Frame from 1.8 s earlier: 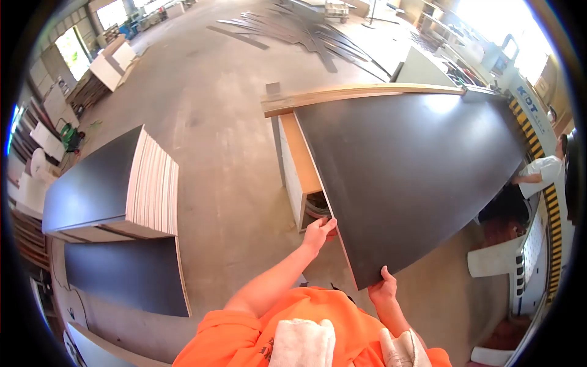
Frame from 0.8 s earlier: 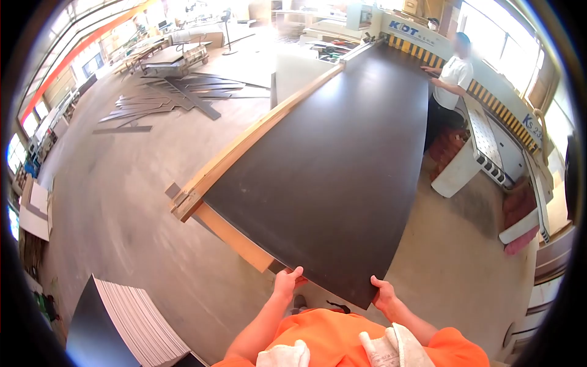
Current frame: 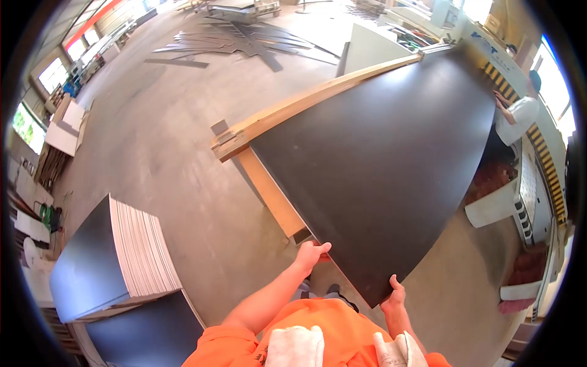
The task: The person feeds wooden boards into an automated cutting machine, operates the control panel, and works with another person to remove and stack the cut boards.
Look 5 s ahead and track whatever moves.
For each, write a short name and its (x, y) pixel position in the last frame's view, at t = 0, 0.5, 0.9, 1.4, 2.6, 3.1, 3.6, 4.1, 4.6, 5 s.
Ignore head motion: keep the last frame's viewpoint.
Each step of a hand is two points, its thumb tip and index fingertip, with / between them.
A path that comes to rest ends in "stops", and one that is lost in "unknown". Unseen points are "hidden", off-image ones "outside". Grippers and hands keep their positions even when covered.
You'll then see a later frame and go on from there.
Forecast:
large black laminated board: (385, 165) (395, 169) (408, 179) (381, 225) outside outside hidden hidden hidden hidden
left hand: (329, 243)/(331, 245) (330, 245)/(331, 246) (346, 260)/(347, 258) (321, 257)/(321, 251) (139, 346)/(145, 344) outside outside unknown
right hand: (395, 274)/(384, 271) (395, 276)/(385, 273) (408, 286)/(397, 283) (412, 318)/(400, 316) outside unknown

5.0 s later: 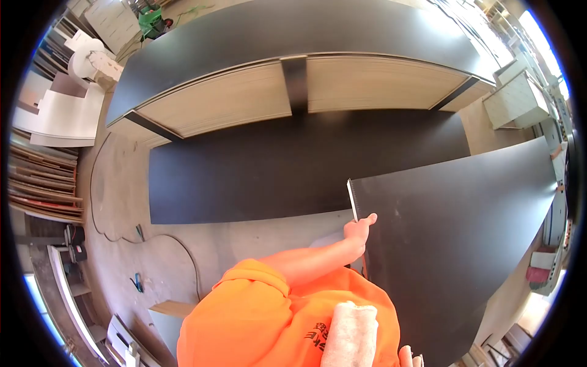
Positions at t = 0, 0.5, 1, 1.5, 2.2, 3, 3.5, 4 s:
large black laminated board: (459, 234) (252, 254) (155, 234) (163, 200) (181, 186) (188, 180) (183, 184) (172, 185)
left hand: (373, 215)/(370, 221) (192, 218)/(198, 222) (127, 205)/(131, 209) (126, 180)/(131, 182) (146, 170)/(147, 171) (151, 176)/(152, 179) (149, 171)/(147, 161) (156, 156)/(156, 144)

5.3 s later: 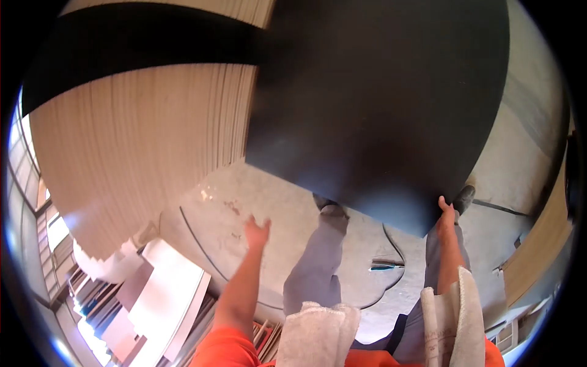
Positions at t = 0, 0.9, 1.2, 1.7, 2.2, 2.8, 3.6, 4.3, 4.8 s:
large black laminated board: (381, 87) outside stops
left hand: (270, 221)/(250, 214) (429, 340)/(414, 327) (528, 315)/(527, 297) unknown
right hand: (441, 196)/(443, 191) (517, 260)/(518, 256) (519, 278)/(517, 280) (528, 290)/(516, 304) (515, 298)/(505, 306) (543, 267)/(540, 272) unknown

